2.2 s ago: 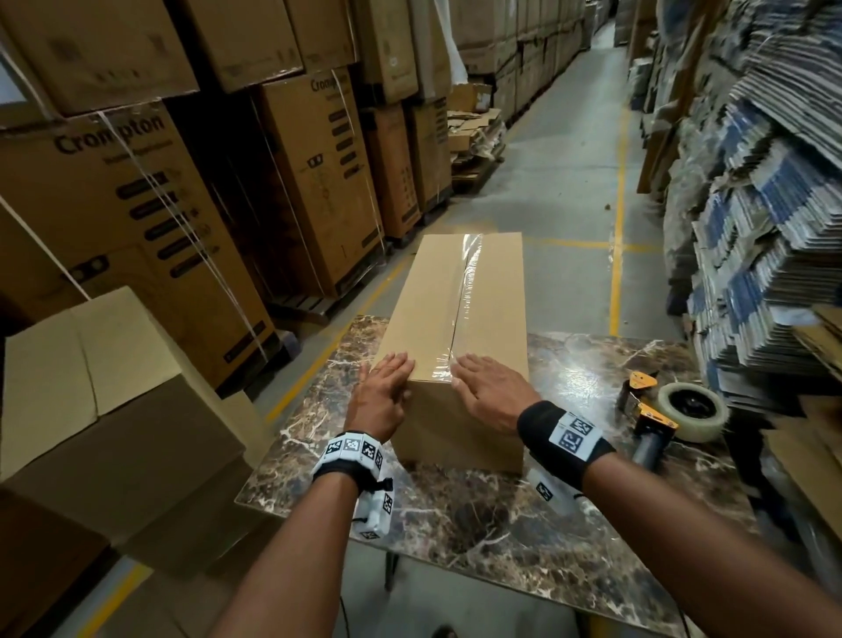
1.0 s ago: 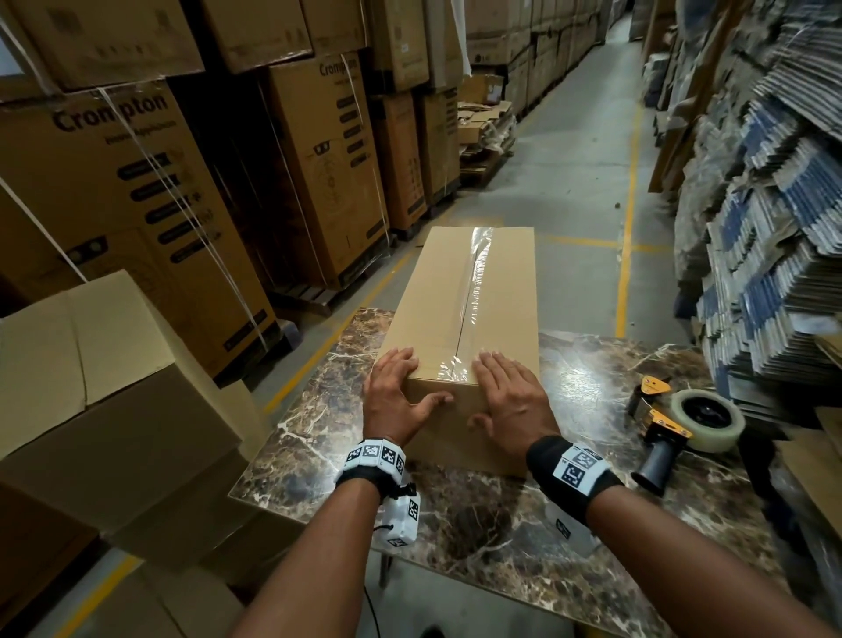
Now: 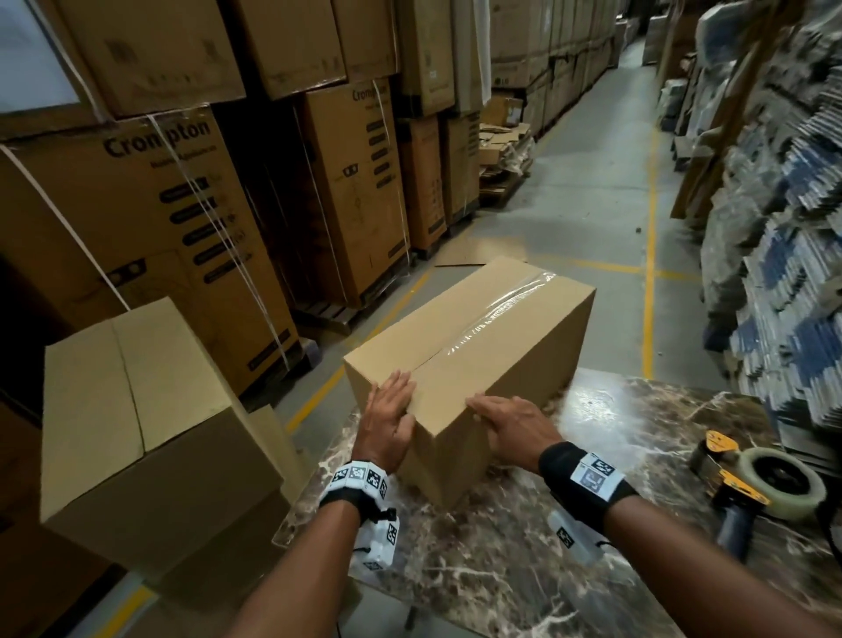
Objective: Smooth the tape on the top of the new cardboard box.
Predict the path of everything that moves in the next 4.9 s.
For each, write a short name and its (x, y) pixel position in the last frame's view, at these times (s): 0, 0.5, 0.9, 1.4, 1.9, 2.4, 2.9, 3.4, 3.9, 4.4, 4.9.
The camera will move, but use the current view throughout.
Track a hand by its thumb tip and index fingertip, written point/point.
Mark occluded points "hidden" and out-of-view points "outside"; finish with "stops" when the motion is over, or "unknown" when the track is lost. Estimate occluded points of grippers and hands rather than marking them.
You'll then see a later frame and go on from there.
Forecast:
taped brown cardboard box: (471, 360) (435, 355) (450, 361) (457, 353) (463, 347) (463, 347) (463, 347) (463, 347) (463, 347) (463, 347) (468, 354)
left hand: (408, 413)/(412, 378) (409, 417)/(402, 381) (357, 398)/(359, 376) (367, 363)/(355, 343) (367, 360)/(354, 339) (439, 351)/(426, 330) (432, 348)/(420, 332) (371, 344)/(344, 326) (442, 356)/(425, 332) (450, 355)/(438, 333) (477, 394)/(464, 338)
right hand: (478, 415)/(465, 398) (439, 400)/(450, 370) (405, 390)/(412, 384) (390, 352)/(397, 335) (468, 333)/(474, 320) (495, 332)/(503, 317) (497, 331)/(503, 317) (494, 340)/(506, 325) (477, 346)/(482, 331) (559, 334)/(566, 320) (590, 334)/(598, 364)

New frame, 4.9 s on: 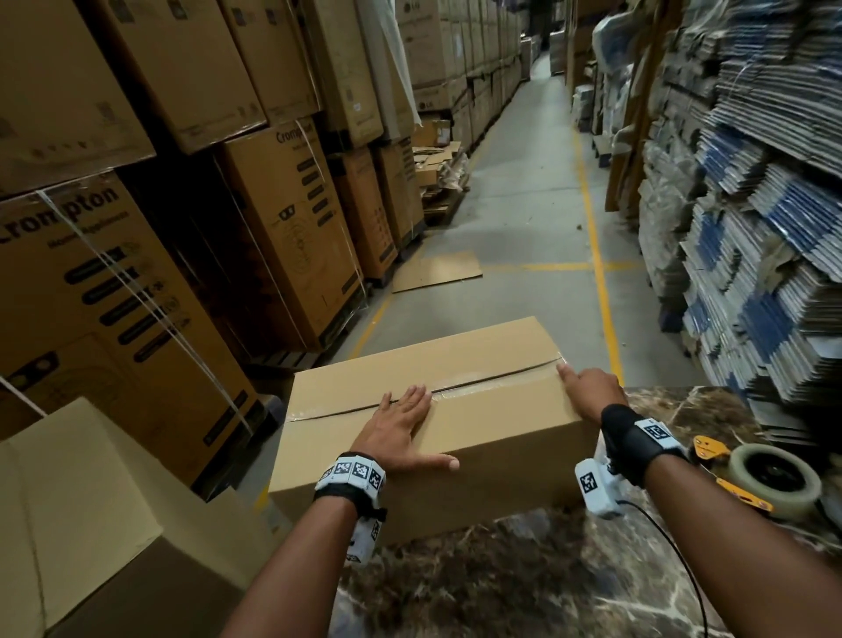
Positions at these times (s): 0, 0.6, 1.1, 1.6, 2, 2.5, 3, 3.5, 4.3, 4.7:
taped brown cardboard box: (434, 421) (454, 414) (455, 420) (499, 417) (511, 414) (506, 412) (506, 412) (506, 412) (515, 410) (523, 416)
orange and black tape gun: (753, 483) (753, 483) (753, 483) (753, 483) (753, 483) (753, 483) (753, 483) (753, 483) (753, 483) (728, 478)
left hand: (454, 459)/(430, 389) (449, 435)/(443, 397) (517, 493)/(490, 425) (468, 496)/(465, 440) (454, 486)/(451, 443) (455, 463)/(452, 445) (475, 451)/(444, 439) (506, 483)/(448, 451) (474, 483)/(445, 444) (472, 457)/(439, 441)
right hand: (561, 362)/(575, 391) (545, 446)/(566, 463) (591, 402)/(577, 393) (579, 471)/(563, 443) (524, 462)/(510, 408) (526, 490)/(496, 467) (517, 475)/(537, 451) (525, 498)/(537, 444) (608, 470)/(618, 442) (764, 517)/(768, 543)

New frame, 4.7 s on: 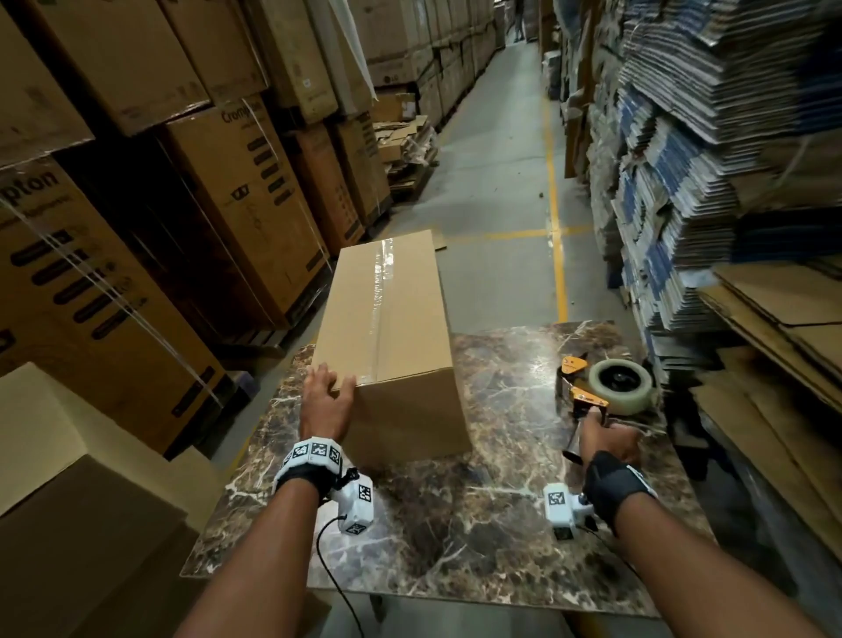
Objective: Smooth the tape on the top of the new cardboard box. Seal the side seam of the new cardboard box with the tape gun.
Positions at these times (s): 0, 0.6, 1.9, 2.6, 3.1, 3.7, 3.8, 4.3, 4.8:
orange and black tape gun: (600, 393) hidden (438, 289) (344, 319) (340, 316) (335, 304) (333, 303) (331, 305) (333, 312)
left hand: (350, 376)/(329, 367) (342, 374)/(333, 370) (320, 375)/(295, 373) (310, 347)/(295, 357) (290, 318)/(311, 341) (288, 331)/(301, 324) (283, 332)/(296, 320) (292, 331)/(298, 329) (287, 330)/(276, 310)

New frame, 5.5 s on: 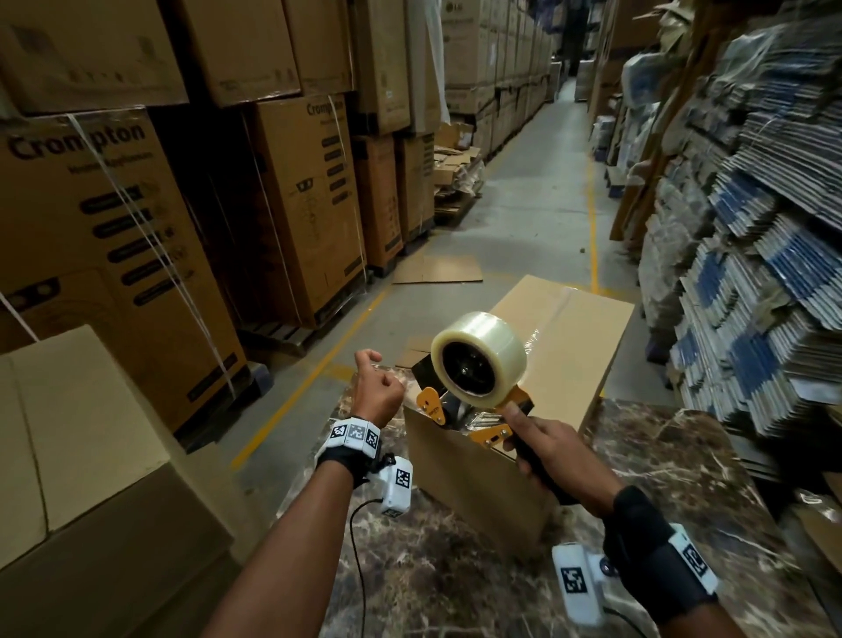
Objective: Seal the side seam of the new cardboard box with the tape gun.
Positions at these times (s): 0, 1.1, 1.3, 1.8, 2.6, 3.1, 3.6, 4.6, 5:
taped brown cardboard box: (520, 395) (520, 395) (520, 395) (520, 395) (521, 393) (518, 392) (519, 391) (493, 385) (486, 377)
orange and black tape gun: (480, 392) (469, 391) (469, 392) (468, 394) (566, 441) (567, 452) (662, 504) (711, 521) (711, 529)
left hand: (387, 381)/(382, 360) (405, 388)/(397, 377) (406, 395)/(404, 390) (415, 393)/(413, 397) (424, 391)/(416, 388) (473, 420)/(437, 410) (487, 433)/(438, 424) (497, 443)/(432, 451) (507, 442)/(444, 448)
right hand: (511, 405)/(508, 450) (501, 394)/(508, 442) (505, 395)/(506, 444) (502, 395)/(507, 449) (609, 463)/(623, 507) (617, 479)/(614, 514) (726, 544)/(706, 591) (730, 527)/(699, 575) (731, 542)/(675, 554)

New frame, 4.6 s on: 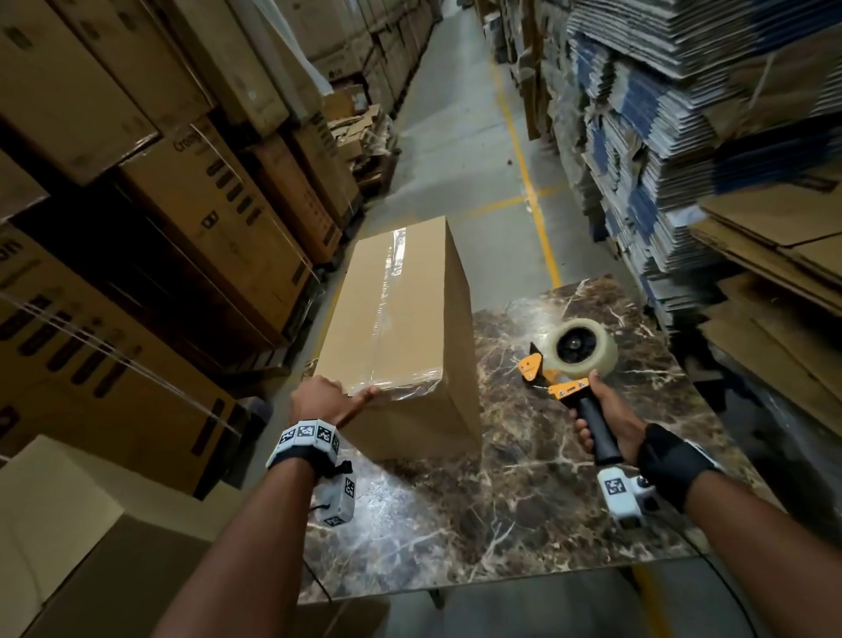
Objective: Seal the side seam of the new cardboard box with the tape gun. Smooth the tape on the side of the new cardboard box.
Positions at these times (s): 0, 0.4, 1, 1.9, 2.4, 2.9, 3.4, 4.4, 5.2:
orange and black tape gun: (571, 372) (593, 377) stops
left hand: (379, 386)/(333, 416) (384, 382)/(335, 409) (384, 382)/(334, 414) (384, 384)/(342, 408) (334, 405)/(340, 378) (337, 402)/(343, 372) (388, 390)/(390, 372) (313, 406)/(308, 396) (325, 393)/(321, 397)
right hand: (591, 370)/(574, 418) (614, 379)/(573, 409) (461, 369)/(456, 350) (430, 378)/(453, 370) (415, 384)/(419, 361) (414, 381)/(425, 371) (434, 369)/(434, 362) stops

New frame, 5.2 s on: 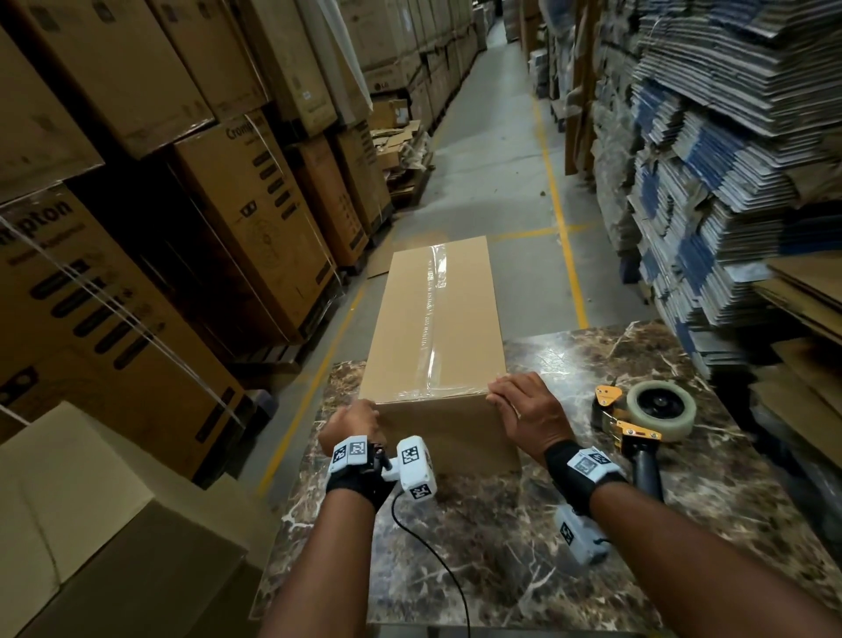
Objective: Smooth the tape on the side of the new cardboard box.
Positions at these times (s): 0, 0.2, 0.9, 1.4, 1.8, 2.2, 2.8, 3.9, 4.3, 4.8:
taped brown cardboard box: (438, 346) (438, 346) (442, 347) (442, 350) (440, 352) (411, 356) (407, 351) (409, 372) (407, 372) (393, 367)
left hand: (375, 401)/(368, 404) (368, 405)/(362, 407) (367, 394)/(361, 402) (366, 398)/(361, 403) (365, 392)/(357, 401) (354, 389)/(353, 392) (394, 418)/(373, 381) (286, 401)/(281, 391) (357, 379)/(327, 379) (415, 383)/(408, 369)
right hand: (495, 395)/(494, 388) (496, 394)/(496, 388) (405, 410)/(403, 404) (487, 393)/(493, 388) (489, 393)/(505, 389) (422, 420)/(413, 415) (441, 378)/(416, 347) (421, 406)/(419, 371) (460, 399)/(492, 357) (454, 397)/(451, 387)

